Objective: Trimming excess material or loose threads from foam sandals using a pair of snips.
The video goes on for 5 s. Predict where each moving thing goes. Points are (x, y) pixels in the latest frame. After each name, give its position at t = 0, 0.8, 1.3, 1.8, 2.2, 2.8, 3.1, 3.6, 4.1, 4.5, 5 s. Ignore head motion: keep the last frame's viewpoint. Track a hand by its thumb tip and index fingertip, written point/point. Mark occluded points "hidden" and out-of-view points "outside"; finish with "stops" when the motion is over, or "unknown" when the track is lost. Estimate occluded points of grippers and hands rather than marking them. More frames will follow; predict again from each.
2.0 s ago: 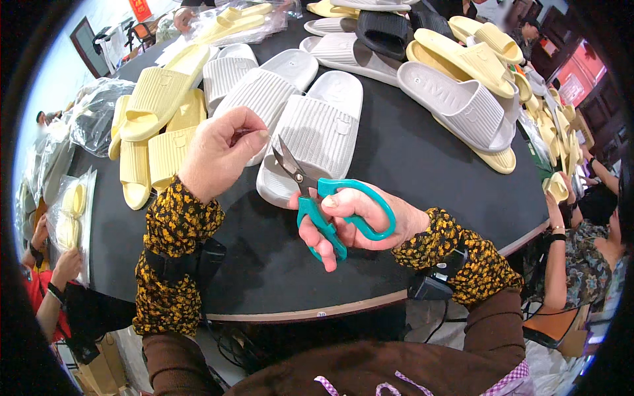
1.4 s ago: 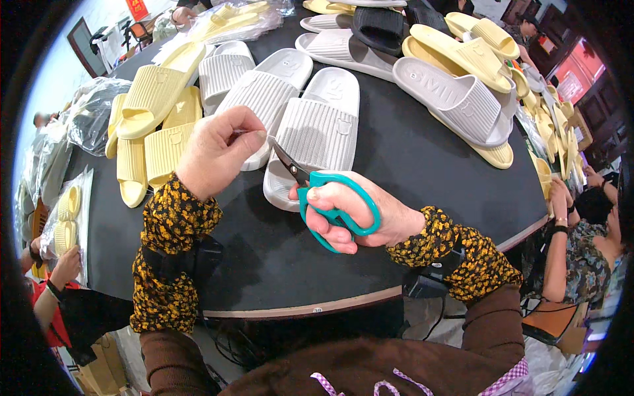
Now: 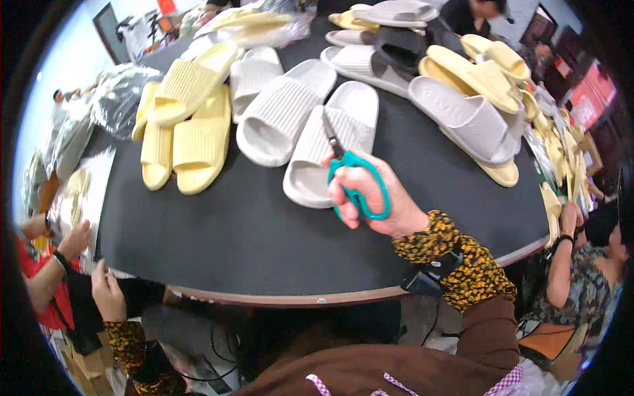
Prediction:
teal-handled scissors: (344, 163) (362, 140) (359, 142) (372, 134) (370, 134) (347, 150) (333, 152) (333, 166) (334, 166) (335, 165) (347, 146)
light grey foam sandal: (332, 141) (332, 141) (324, 146) (318, 167) (308, 161) (233, 85) (222, 87) (218, 72) (229, 77) (232, 75) (262, 82)
light grey foam sandal: (283, 111) (287, 102) (256, 158) (249, 163) (228, 197) (244, 151) (263, 125) (270, 130) (275, 137) (277, 137) (283, 156)
left hand: (107, 273)/(101, 259) (314, 116)/(310, 102) (297, 144)/(298, 124) (306, 150)/(285, 147) (285, 167)/(273, 151) (215, 128)/(224, 106) (232, 112)/(225, 87) (240, 130)/(216, 96) (244, 134)/(224, 97) (247, 135)/(226, 96) (261, 157)/(249, 110)
right hand: (341, 173)/(328, 167) (353, 142)/(345, 137) (349, 148)/(342, 139) (362, 142)/(356, 130) (361, 142)/(354, 129) (340, 168)/(338, 142) (331, 176)/(339, 146) (332, 186)/(338, 158) (334, 182)/(340, 158) (332, 182)/(340, 159) (342, 168)/(356, 135)

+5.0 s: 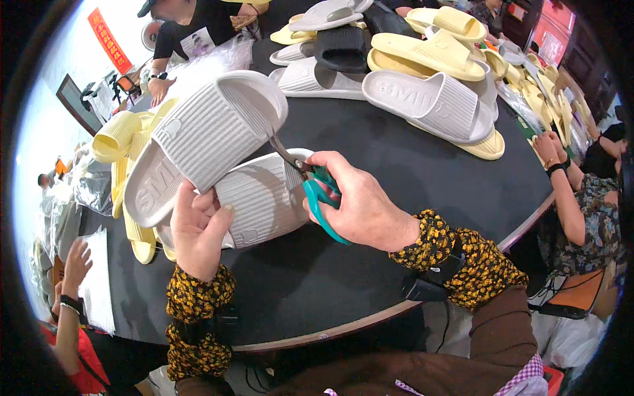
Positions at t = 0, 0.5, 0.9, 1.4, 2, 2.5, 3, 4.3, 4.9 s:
teal-handled scissors: (308, 176) (307, 169) (307, 162) (342, 116) (337, 120) (434, 72) (398, 101) (398, 108) (338, 134)
light grey foam sandal: (203, 139) (214, 134) (219, 137) (240, 136) (283, 135) (255, 173) (302, 196) (328, 75) outside
light grey foam sandal: (253, 200) (259, 201) (259, 209) (267, 215) (269, 220) (259, 308) (250, 263) (252, 204) outside
left hand: (227, 212)/(203, 167) (235, 218)/(213, 163) (236, 224)/(221, 169) (222, 223)/(209, 174) (229, 222)/(223, 171) (254, 273)/(273, 259) (239, 312)/(216, 261) (202, 264)/(222, 222) (328, 4)/(335, 7)
right hand: (310, 200)/(315, 161) (311, 194)/(311, 157) (310, 187)/(313, 144) (330, 137)/(346, 106) (319, 141)/(324, 108) (422, 82)/(418, 61) (395, 120)/(385, 98) (393, 96)/(386, 104) (327, 130)/(324, 143)

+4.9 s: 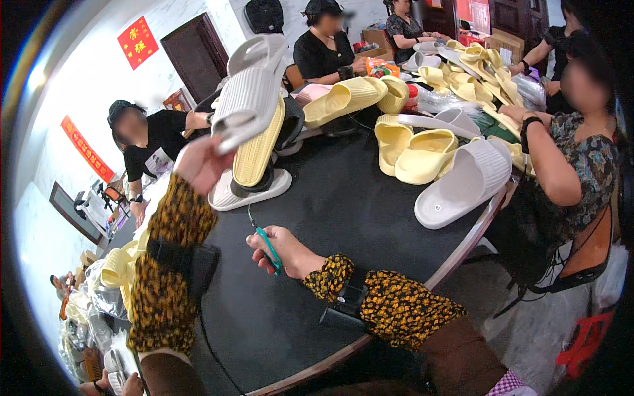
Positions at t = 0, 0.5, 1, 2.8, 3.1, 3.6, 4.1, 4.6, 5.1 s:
teal-handled scissors: (261, 234) (275, 248) (276, 234) (246, 257) (252, 253) (248, 248) (248, 252) (244, 258) (247, 262)
light grey foam sandal: (254, 64) (268, 79) (276, 108) (276, 108) (276, 108) (276, 108) (276, 108) hidden hidden
light grey foam sandal: (179, 250) (179, 250) (179, 250) (179, 250) (179, 250) (179, 250) (183, 240) (189, 233) (190, 222)
light grey foam sandal: hidden hidden hidden hidden (142, 264) (142, 264) (142, 264) (142, 264) (167, 267)
yellow foam sandal: (176, 311) (176, 311) (176, 311) (176, 311) (176, 311) (176, 311) (181, 304) (186, 296) (192, 287)
yellow foam sandal: (169, 267) (169, 267) (169, 267) (169, 267) (223, 263) (286, 226) (242, 266) stops
yellow foam sandal: (152, 250) (152, 250) (152, 250) (152, 250) (218, 214) (245, 187) (238, 215) stops
yellow foam sandal: (117, 268) (117, 268) (120, 270) (255, 230) (255, 230) (290, 215) (270, 225) stops
yellow foam sandal: (121, 309) (121, 309) (121, 309) (121, 309) (121, 309) (358, 187) (418, 164) stops
left hand: (215, 136)/(224, 131) (261, 131)/(262, 128) (135, 251)/(129, 245) (173, 251)/(168, 247) (192, 245)/(181, 240) (270, 225)/(266, 211) (190, 230)/(177, 220) (182, 236)/(164, 228) (186, 231)/(178, 227)
right hand: (248, 236)/(255, 243) (259, 234)/(261, 238) (265, 235)/(270, 238) (252, 259)/(237, 261) (253, 259)/(238, 260) (254, 254)/(235, 252) (254, 259)/(241, 258) (250, 270)/(241, 267) (252, 272)/(243, 266)

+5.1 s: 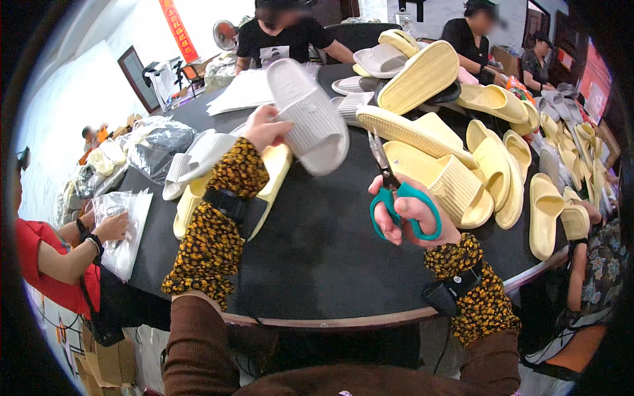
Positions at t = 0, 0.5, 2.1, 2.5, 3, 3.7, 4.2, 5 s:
teal-handled scissors: (392, 187) (407, 198) (403, 176) (414, 168) (427, 167) (404, 182) (367, 186) (333, 213)
light grey foam sandal: (308, 117) (428, 123) (440, 135) stops
light grey foam sandal: (289, 143) (343, 165) (453, 198) (481, 178) (474, 178) stops
yellow foam sandal: (269, 183) (264, 225) stops
yellow foam sandal: (190, 206) (190, 206) (190, 206) (190, 206) (190, 206) (190, 206) (190, 206) (227, 185)
yellow foam sandal: (446, 185) (446, 185) (511, 168) (520, 139) stops
yellow foam sandal: (489, 161) (489, 161) (489, 161) (555, 176) (543, 178) hidden hidden hidden
yellow foam sandal: (510, 193) (510, 193) (510, 193) (538, 194) (548, 198) hidden hidden hidden
left hand: (295, 124)/(285, 117) (426, 136)/(414, 115) (413, 180)/(411, 159) (450, 183)/(451, 156) (365, 215)/(372, 208) unknown
right hand: (401, 201)/(375, 189) (427, 218)/(382, 200) (400, 191)/(378, 181) (414, 182)/(390, 172) (442, 175)/(403, 164) (412, 185)/(389, 180) (366, 191)/(354, 187) (329, 228)/(322, 217)

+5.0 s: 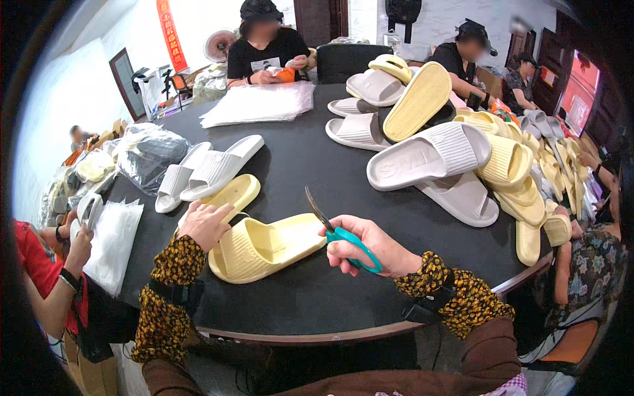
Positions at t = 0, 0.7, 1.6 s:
teal-handled scissors: (334, 233) (372, 197) (349, 221)
yellow foam sandal: (269, 247) (335, 212) (347, 193)
yellow foam sandal: (223, 203) (285, 202) (304, 212)
left hand: (226, 228)/(228, 208) (269, 148)/(276, 153) (306, 177)/(311, 177)
right hand: (331, 246)/(323, 236) (366, 210)/(356, 197) (352, 230)/(334, 227)

